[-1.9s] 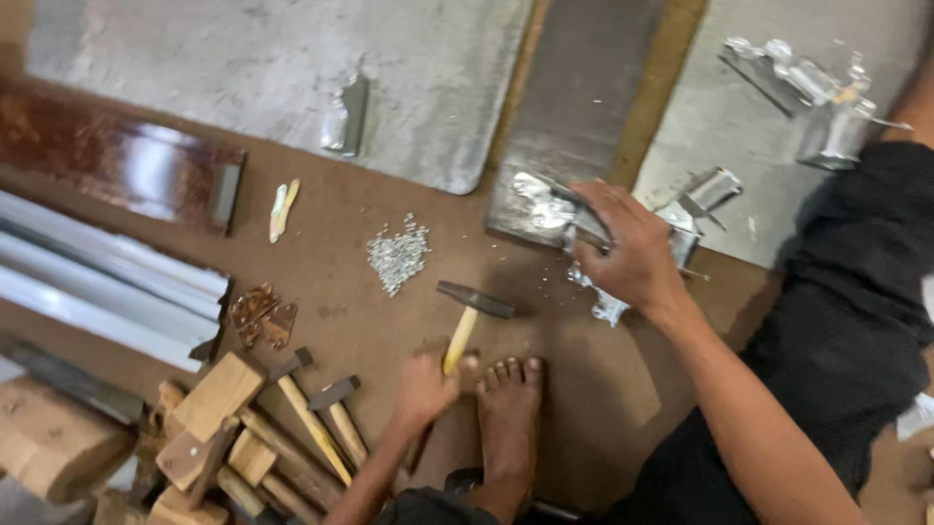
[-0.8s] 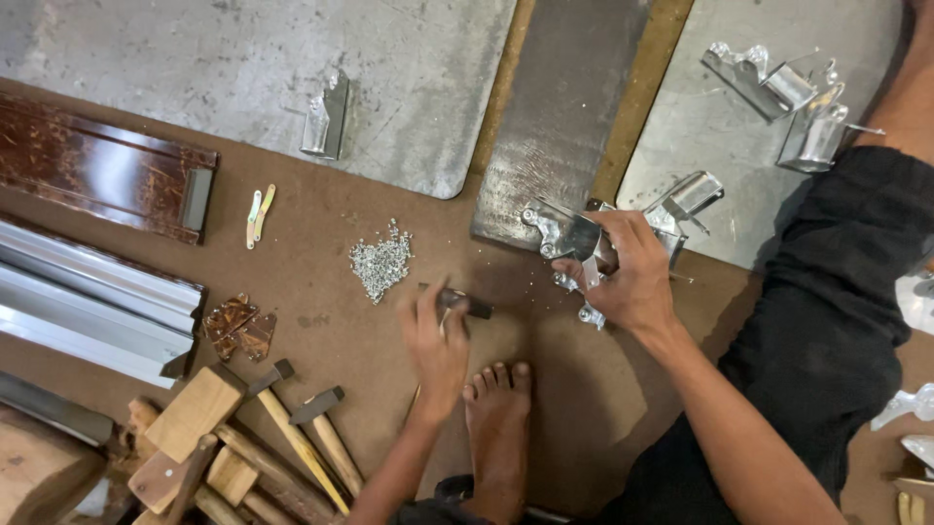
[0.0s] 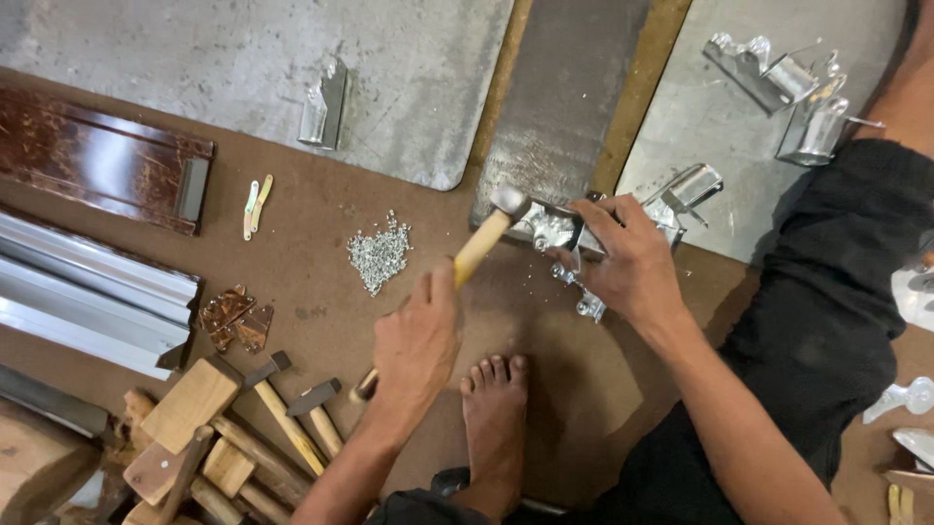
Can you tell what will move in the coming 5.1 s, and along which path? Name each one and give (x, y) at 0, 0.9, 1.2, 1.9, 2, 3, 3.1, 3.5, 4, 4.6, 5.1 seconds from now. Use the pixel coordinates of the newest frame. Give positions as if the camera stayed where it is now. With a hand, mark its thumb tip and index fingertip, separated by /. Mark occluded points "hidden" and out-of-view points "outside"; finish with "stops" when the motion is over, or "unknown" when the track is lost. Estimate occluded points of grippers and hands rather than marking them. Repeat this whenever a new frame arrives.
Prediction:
yellow-handled hammer: (464, 264) (416, 346) (443, 352) (432, 349) (432, 349) (466, 332) (471, 269) (437, 411) (448, 343) (442, 352) (442, 352)
shiny metal bracket with tube: (562, 230) (555, 229) (557, 225) (587, 228) (588, 227) (565, 233) (568, 233) (567, 231) (570, 251) (648, 245) (637, 246)
left hand: (446, 305)/(441, 268) (516, 348)/(497, 329) (448, 372)/(436, 363) (432, 239)/(424, 229) (469, 237)/(464, 226) (475, 311)/(445, 287) (475, 289)/(458, 269) (459, 315)/(436, 275) (439, 336)/(442, 324) (358, 215)/(365, 198) (426, 247)/(423, 233)
right hand: (557, 253)/(575, 203) (554, 252)/(572, 203) (552, 252)/(576, 199) (581, 255)/(608, 193) (582, 255)/(609, 192) (551, 262)/(568, 200) (548, 259)/(570, 198) (554, 258)/(570, 205) (585, 280)/(589, 232) (674, 196)/(665, 186) (660, 193)/(657, 209)

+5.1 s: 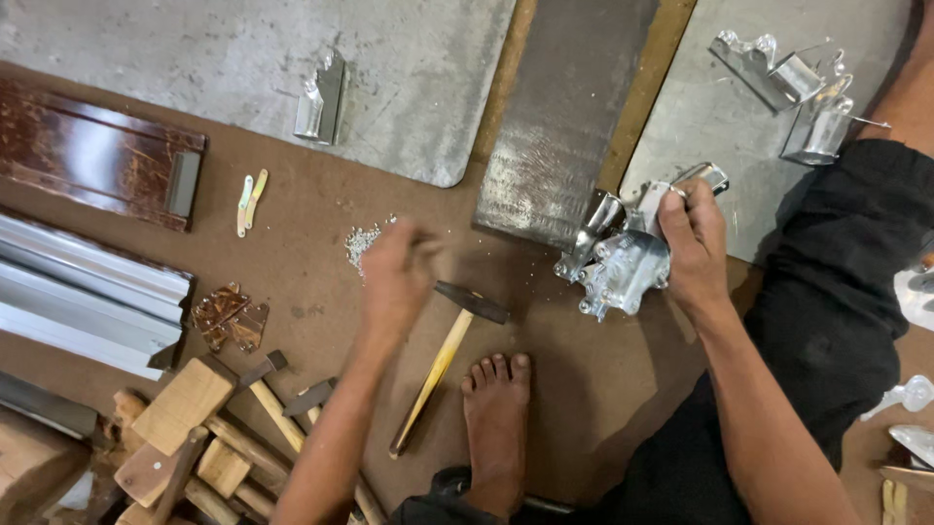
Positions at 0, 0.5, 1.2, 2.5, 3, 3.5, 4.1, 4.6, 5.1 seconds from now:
yellow-handled hammer: (445, 353) (450, 347) (468, 290) (437, 352) (437, 352) (440, 341) (478, 327) (434, 410) (432, 348)
shiny metal bracket with tube: (642, 245) (561, 212) (551, 193) (375, 36) stops
shiny metal bracket with tube: (819, 124) (819, 124) (819, 124) (835, 110) (776, 132) (577, 204) (550, 207) (548, 211) (577, 221)
left hand: (428, 245)/(425, 230) (461, 359)/(436, 325) (452, 301)/(444, 276) (362, 255)/(362, 241) (465, 258)/(473, 239) (451, 347)/(425, 329) (466, 312)/(444, 302) (481, 334)/(453, 312) (398, 260)/(393, 258)
right hand: (667, 191)/(663, 208) (572, 170)/(590, 182) (547, 171)/(574, 175) (806, 112)/(862, 85) (754, 163)/(819, 129) (576, 231)/(598, 178) (552, 236)/(559, 177) (559, 243)/(556, 181) (575, 246)/(595, 194)

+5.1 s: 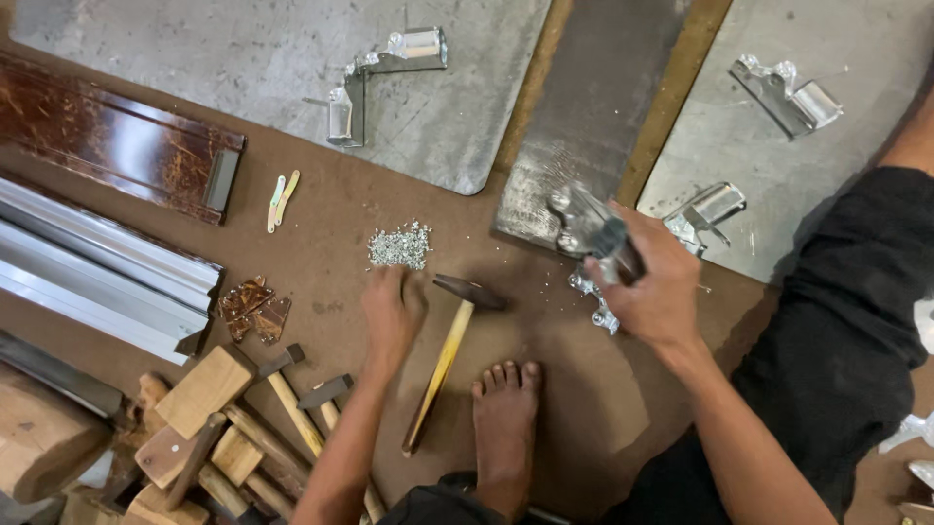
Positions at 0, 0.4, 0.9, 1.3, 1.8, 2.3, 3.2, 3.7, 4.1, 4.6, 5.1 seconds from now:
yellow-handled hammer: (448, 347) (448, 347) (448, 347) (448, 347) (444, 348) (492, 309) (487, 353) (452, 348) (448, 365) stops
shiny metal bracket with tube: (595, 233) (620, 238) (602, 233) (600, 237) (588, 243) (584, 235) (593, 240) (593, 236) (617, 238) (617, 242) (582, 249)
left hand: (420, 264)/(414, 261) (411, 210)/(401, 212) (552, 218)/(543, 214) (546, 216)/(539, 209) (448, 363)/(426, 343) (475, 309)/(465, 282) (471, 364)/(459, 328) (441, 359)/(438, 340) (415, 212)/(405, 210) (536, 236)/(541, 230) (445, 379)/(429, 358)
right hand: (593, 258)/(614, 207) (630, 256)/(623, 222) (587, 261)/(619, 214) (573, 264)/(616, 219) (567, 263)/(600, 217) (580, 265)/(593, 218) (581, 264)/(596, 217) (572, 271)/(609, 209) (615, 249)/(630, 208) (614, 256)/(630, 209) (570, 288)/(584, 222)

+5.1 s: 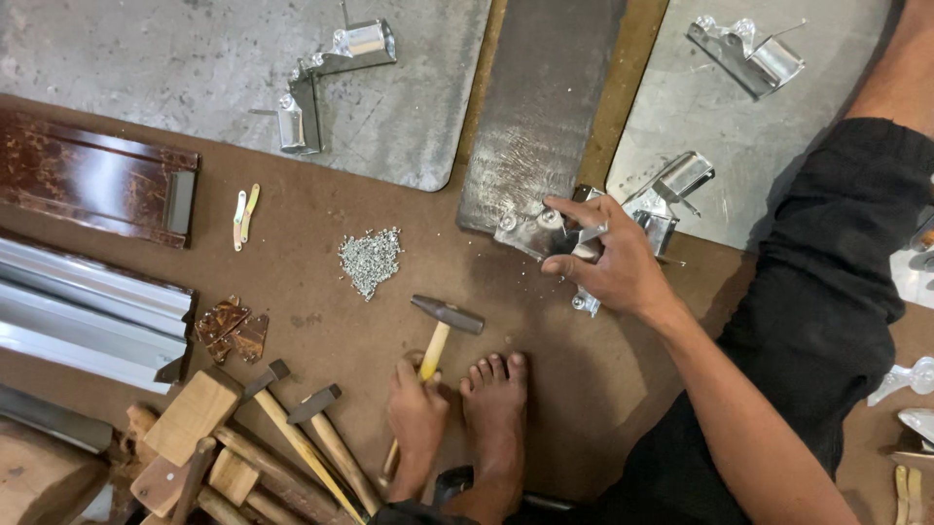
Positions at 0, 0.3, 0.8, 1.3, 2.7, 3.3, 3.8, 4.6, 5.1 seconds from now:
yellow-handled hammer: (430, 362) (432, 327) (470, 324) (431, 323) (423, 340) (450, 321) (405, 361) (429, 283) (418, 283)
shiny metal bracket with tube: (549, 233) (551, 230) (569, 225) (549, 230) (556, 216) (543, 196) (539, 215) stops
left hand: (434, 376)/(415, 357) (447, 340)/(419, 316) (484, 373)/(469, 317) (448, 333)/(429, 314) (449, 316)/(426, 292) (437, 347)/(419, 314) (455, 394)/(392, 337) (436, 315)/(413, 286) (437, 327)/(409, 302)
right hand: (542, 274)/(550, 205) (543, 258)/(554, 200) (550, 254)/(553, 200) (537, 263)/(549, 200) (571, 175)/(586, 183) (544, 177)/(570, 178) stops

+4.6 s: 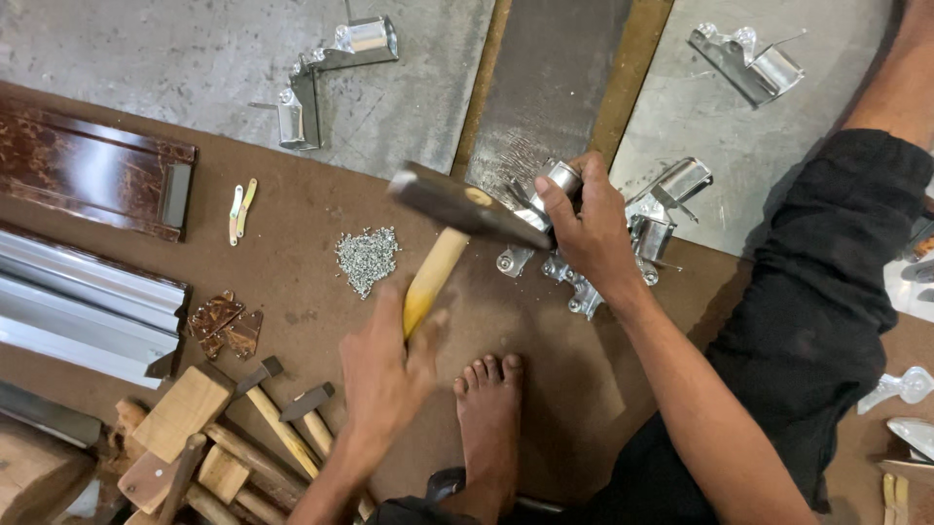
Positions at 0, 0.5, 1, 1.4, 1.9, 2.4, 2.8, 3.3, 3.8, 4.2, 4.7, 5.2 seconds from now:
yellow-handled hammer: (428, 283) (417, 283) (427, 282) (447, 298) (433, 362) (433, 362) (433, 362) (433, 362) (431, 327) (458, 271) (462, 290) (409, 335)
shiny metal bracket with tube: (540, 209) (538, 215) (537, 216) (533, 216) (369, 77) stops
shiny metal bracket with tube: (747, 66) (747, 66) (747, 66) (747, 66) (747, 66) (741, 68) (713, 154) (603, 196) (542, 215) (532, 214) (530, 212) (547, 224)
left hand: (433, 315)/(411, 286) (435, 327)/(407, 301) (440, 331)/(426, 297) (456, 318)/(438, 309) (373, 288)/(354, 265) (356, 259)/(355, 255) (442, 258)/(450, 242) (466, 302)/(446, 273) (444, 344)/(418, 329) (443, 304)/(438, 271) (472, 307)/(461, 286) (352, 264)/(355, 252)
right hand: (542, 180)/(565, 182) (541, 184)/(565, 183) (541, 185)/(566, 183) (540, 182)/(566, 182) (580, 160)/(623, 109) (717, 70)/outside (679, 193)/(815, 108) (594, 238)/(624, 175) (541, 246)/(548, 186) (544, 240)/(540, 181) (546, 240)/(539, 181) (559, 261)/(561, 200)

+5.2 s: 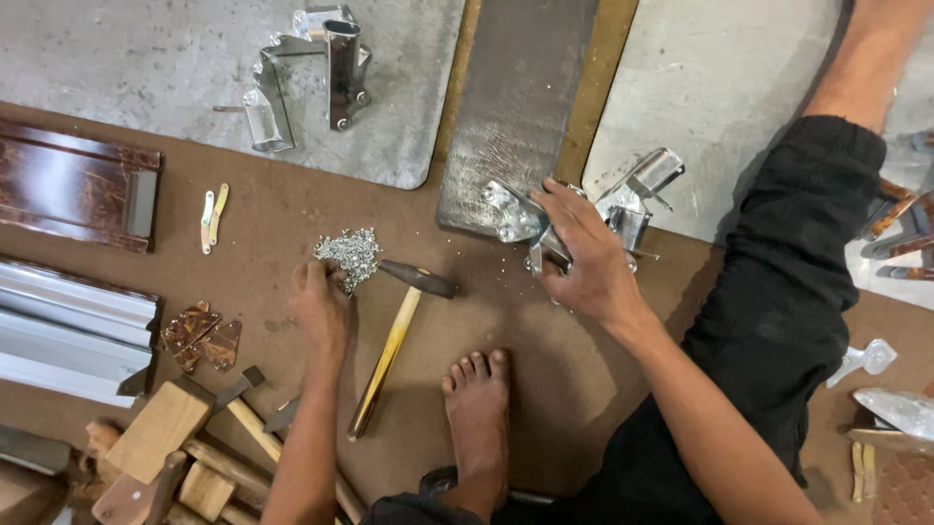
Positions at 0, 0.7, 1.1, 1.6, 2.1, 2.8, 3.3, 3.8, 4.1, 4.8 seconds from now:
yellow-handled hammer: (394, 338) (394, 338) (394, 344) (431, 328) (419, 331) (418, 334) (412, 346) (412, 346) (412, 346) (413, 320)
shiny metal bracket with tube: (525, 219) (541, 216) (531, 227) (528, 225) (517, 220) (517, 222) (572, 208) (552, 222) (555, 224) (533, 228)
left hand: (330, 267)/(333, 255) (484, 226)/(486, 201) (405, 363)/(386, 341) (410, 337)/(395, 307) (419, 328)/(395, 309) (442, 355)/(441, 340) (331, 259)/(328, 252) (368, 256)/(368, 247) (501, 219)/(485, 201) (425, 360)/(397, 336)
right hand: (539, 254)/(538, 194) (529, 250)/(561, 198) (521, 254)/(543, 205) (526, 250)/(534, 204) (525, 252)/(532, 201) (511, 248)/(529, 197) (569, 230)/(588, 180) (553, 248)/(572, 187) (558, 247)/(568, 194) (526, 262)/(541, 198)

